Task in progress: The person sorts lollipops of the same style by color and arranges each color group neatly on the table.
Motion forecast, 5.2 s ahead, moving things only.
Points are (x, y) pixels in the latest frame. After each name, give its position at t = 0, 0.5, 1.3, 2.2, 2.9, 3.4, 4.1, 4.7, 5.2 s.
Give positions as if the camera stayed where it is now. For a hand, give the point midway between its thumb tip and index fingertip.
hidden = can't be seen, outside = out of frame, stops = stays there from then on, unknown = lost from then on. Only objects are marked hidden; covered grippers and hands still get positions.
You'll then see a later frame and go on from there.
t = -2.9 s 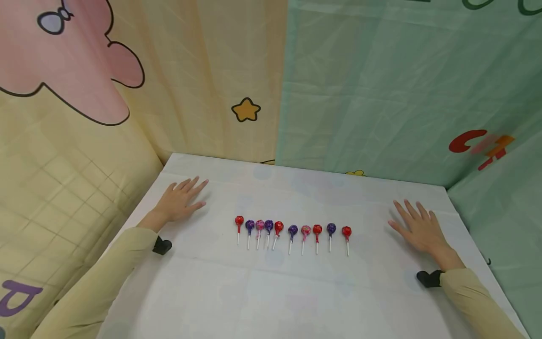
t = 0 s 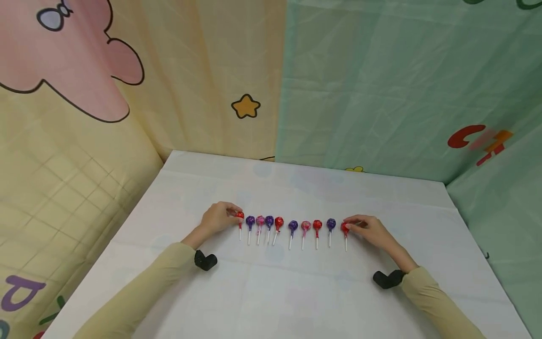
red lollipop: (240, 219) (241, 219) (237, 216) (260, 189) (276, 172) (279, 167) stops
red lollipop: (345, 230) (345, 230) (346, 229) (327, 196) (305, 176) (295, 167) (291, 165) stops
left hand: (239, 217) (240, 218) (237, 214) (260, 187) (275, 169) (279, 165) stops
right hand: (345, 224) (343, 226) (346, 225) (325, 194) (303, 172) (292, 163) (288, 163) stops

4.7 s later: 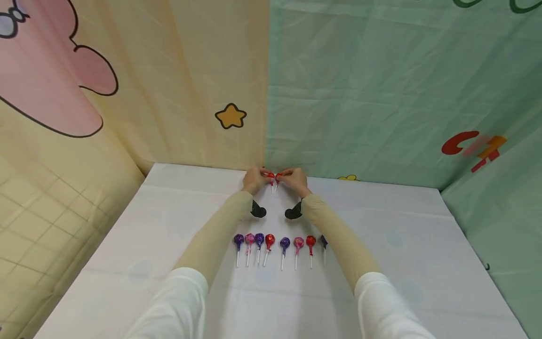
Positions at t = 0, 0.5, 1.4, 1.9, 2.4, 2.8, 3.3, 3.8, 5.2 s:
left hand: (270, 177) (270, 175) (254, 181) (250, 197) (258, 217) (267, 228) (271, 237) stops
right hand: (277, 177) (279, 177) (303, 183) (323, 199) (320, 220) (318, 228) (313, 239) (309, 243) (309, 241)

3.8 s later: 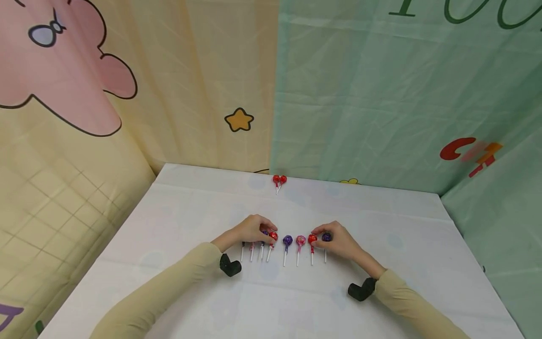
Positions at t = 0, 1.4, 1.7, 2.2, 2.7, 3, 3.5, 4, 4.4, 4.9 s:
red lollipop: (273, 238) (273, 236) (274, 231) (277, 215) (285, 201) (287, 194) (291, 187) (298, 180) stops
red lollipop: (313, 242) (313, 240) (314, 235) (316, 222) (313, 204) (311, 196) (308, 189) (308, 182) stops
left hand: (273, 239) (273, 236) (273, 232) (276, 214) (285, 200) (287, 192) (291, 184) (299, 178) stops
right hand: (310, 240) (311, 239) (312, 234) (314, 220) (312, 203) (309, 195) (307, 186) (306, 180) stops

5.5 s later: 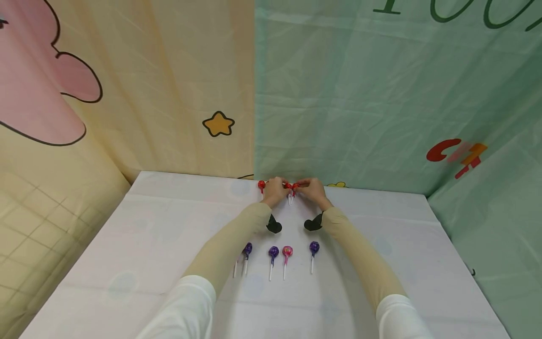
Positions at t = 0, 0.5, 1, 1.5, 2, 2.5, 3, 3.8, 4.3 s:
left hand: (287, 187) (286, 186) (283, 183) (268, 183) (249, 196) (232, 219) (222, 243) (224, 250) (223, 250)
right hand: (294, 187) (296, 187) (297, 186) (301, 189) (308, 200) (310, 224) (313, 241) (313, 248) (313, 248)

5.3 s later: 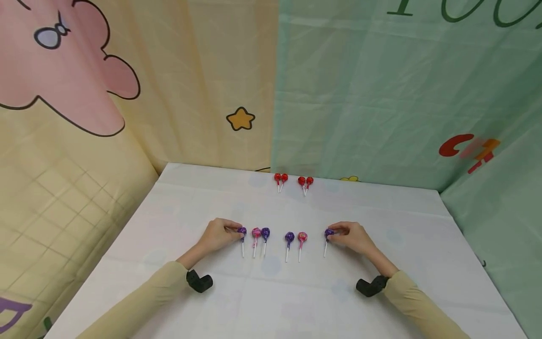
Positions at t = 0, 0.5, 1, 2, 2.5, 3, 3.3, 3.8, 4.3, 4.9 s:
purple lollipop: (242, 234) (247, 217) (265, 200) (278, 193) stops
purple lollipop: (329, 234) (324, 221) (310, 203) (290, 194) (286, 193) (283, 194) stops
left hand: (240, 233) (244, 215) (262, 198) (275, 192) (274, 193) (274, 192) (274, 193) (274, 194) (273, 194) (267, 193)
right hand: (327, 234) (323, 219) (308, 201) (289, 193) (285, 193) (282, 194) (282, 194) (282, 195) (282, 195) (289, 195)

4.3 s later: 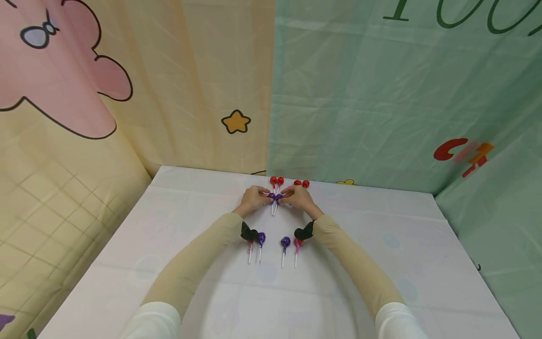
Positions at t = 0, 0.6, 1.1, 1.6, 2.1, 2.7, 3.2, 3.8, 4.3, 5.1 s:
purple lollipop: (261, 239) (261, 239) (261, 239) (261, 239) (261, 239) (261, 239) (261, 240) (261, 239) (261, 239) (271, 224)
purple lollipop: (285, 244) (285, 244) (285, 244) (285, 244) (285, 244) (285, 243) (285, 243) (284, 242) (284, 242) (299, 228)
left hand: (268, 197) (262, 197) (253, 208) (252, 221) (258, 230) (260, 237) (262, 238) (262, 239) (262, 238) (272, 223)
right hand: (278, 198) (285, 198) (291, 209) (289, 223) (286, 235) (285, 242) (283, 242) (280, 243) (282, 242) (297, 227)

